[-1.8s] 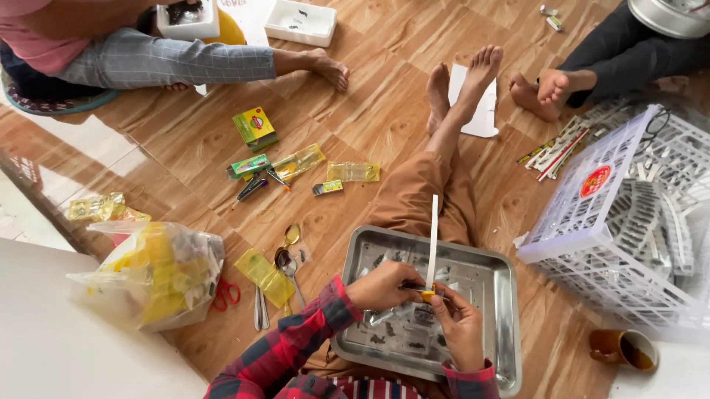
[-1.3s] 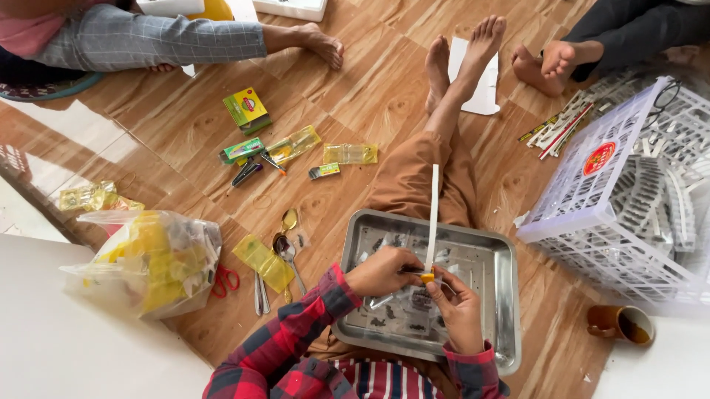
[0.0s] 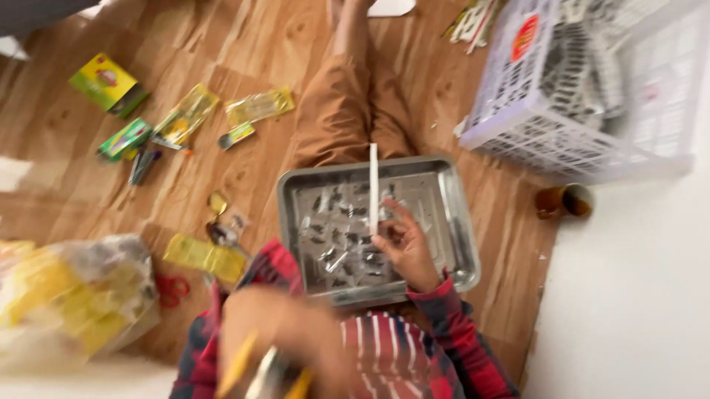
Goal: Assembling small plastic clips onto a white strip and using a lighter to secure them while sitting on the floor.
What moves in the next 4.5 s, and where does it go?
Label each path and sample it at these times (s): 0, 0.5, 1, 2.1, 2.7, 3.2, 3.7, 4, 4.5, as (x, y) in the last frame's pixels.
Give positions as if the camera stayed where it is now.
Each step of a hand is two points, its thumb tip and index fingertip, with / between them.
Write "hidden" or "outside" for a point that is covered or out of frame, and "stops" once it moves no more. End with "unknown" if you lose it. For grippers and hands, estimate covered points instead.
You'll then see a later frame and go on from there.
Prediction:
long white strip: (374, 188) (368, 166) (368, 170) (351, 174) (372, 179) (376, 174) (377, 170) (374, 169) (379, 165)
small yellow and metal stapler: (270, 375) (370, 223) (385, 215) (371, 228) (416, 206) (407, 218) (401, 218) (411, 204) (377, 225)
left hand: (316, 366)/(367, 320) (372, 238)/(374, 196) (378, 228)/(371, 204) (370, 238)/(366, 225) (405, 254)/(392, 243) (393, 240)/(401, 228) (389, 239)/(397, 224) (397, 258)/(390, 209) (387, 247)/(377, 213)
right hand: (371, 241)/(385, 201) (379, 231)/(379, 213) (409, 205)/(407, 193) (377, 242)/(379, 218) (438, 181)/(441, 157) (423, 187)/(408, 170) (410, 192)/(409, 161) (415, 192)/(413, 168) (362, 244)/(376, 207)

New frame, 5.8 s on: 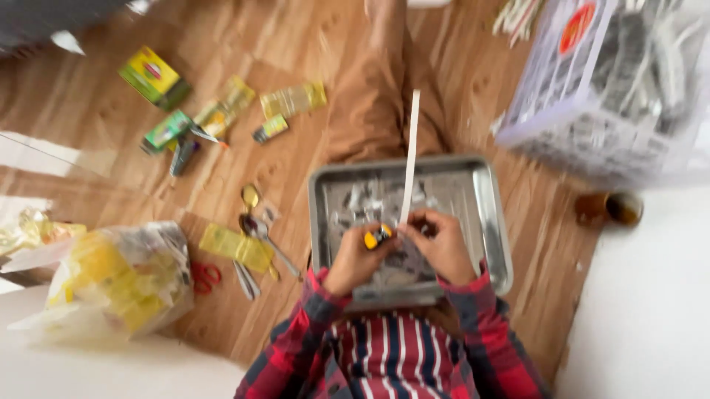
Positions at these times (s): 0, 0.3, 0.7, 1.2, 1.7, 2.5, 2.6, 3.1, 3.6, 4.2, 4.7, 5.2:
long white strip: (412, 157) (394, 158) (387, 164) (383, 176) (388, 160) (443, 171) (407, 165) (387, 151) (410, 167) (382, 149) (401, 153) (372, 151)
small yellow and metal stapler: (378, 236) (372, 229) (365, 221) (364, 225) (366, 218) (374, 254) (360, 246) (362, 229) (366, 220) (372, 218) (377, 216) (364, 208)
small clear plastic packet with dark contents: hidden hidden hidden hidden hidden hidden hidden (426, 223) (424, 225) (427, 220) (420, 225) (392, 222)
left hand: (399, 245)/(396, 241) (392, 239)/(391, 238) (388, 231)/(384, 228) (388, 236)/(380, 232) (387, 225)/(382, 222) (400, 262)/(396, 256) (396, 258)/(391, 254) (400, 238)/(391, 239) (398, 225)/(396, 221) (408, 222)/(394, 221) (408, 223)/(394, 227) (386, 206)/(374, 218)
right hand: (400, 230)/(406, 227) (401, 217)/(398, 215) (420, 210)/(409, 198) (422, 194)/(413, 188) (434, 196)/(433, 192) (434, 206)/(433, 183) (431, 212)/(430, 189) (427, 223)/(424, 197) (438, 203)/(435, 192) (439, 201)/(434, 208) (442, 209)/(432, 205) (428, 229)/(432, 226)

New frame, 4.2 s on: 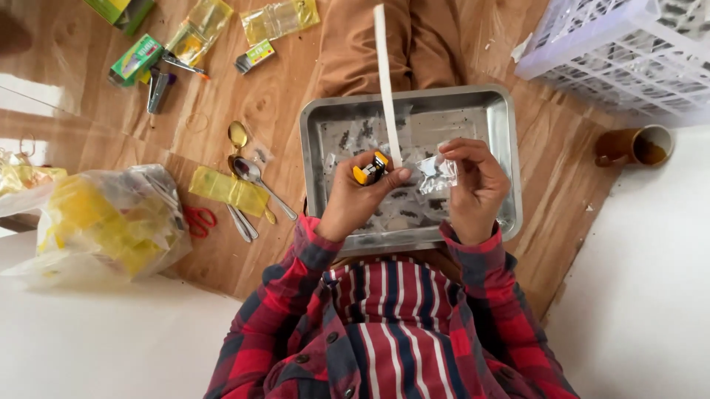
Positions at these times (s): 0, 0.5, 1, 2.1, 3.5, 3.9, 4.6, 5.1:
long white strip: (385, 85) (408, 91) (373, 87) (389, 87) (400, 90) (406, 77) (395, 80) (408, 95)
small yellow and metal stapler: (371, 170) (377, 168) (362, 158) (372, 156) (383, 151) (392, 176) (391, 177) (372, 142)
small clear plastic packet with dark contents: (435, 174) (426, 179) (394, 175) (403, 181) (407, 185) (415, 192) (411, 196) (411, 178)
left hand: (412, 175)/(397, 174) (412, 177)/(397, 181) (388, 156)/(374, 170) (392, 158)/(387, 164) (403, 177)/(394, 132) (403, 193)/(407, 156) (406, 190)/(407, 168) (405, 170)/(394, 158)
right hand: (450, 152)/(444, 160) (452, 161)/(441, 156) (434, 183)/(439, 180) (394, 197)/(402, 179) (407, 179)/(408, 176) (411, 178)/(412, 174) (405, 182)/(406, 179) (408, 176)/(409, 176)

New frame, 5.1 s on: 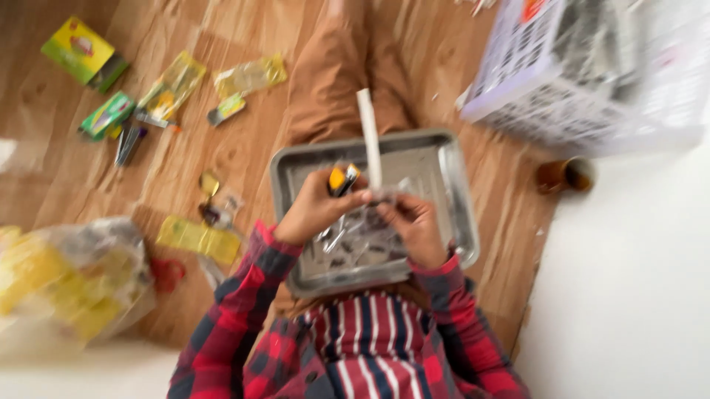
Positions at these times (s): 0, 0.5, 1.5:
long white strip: (371, 139) (365, 127) (346, 133)
small yellow and metal stapler: (343, 180) (353, 195) (331, 183)
small clear plastic packet with dark contents: (379, 208) (376, 219) (365, 203)
left hand: (374, 202)/(363, 192) (373, 207)/(367, 206) (361, 192)/(355, 186)

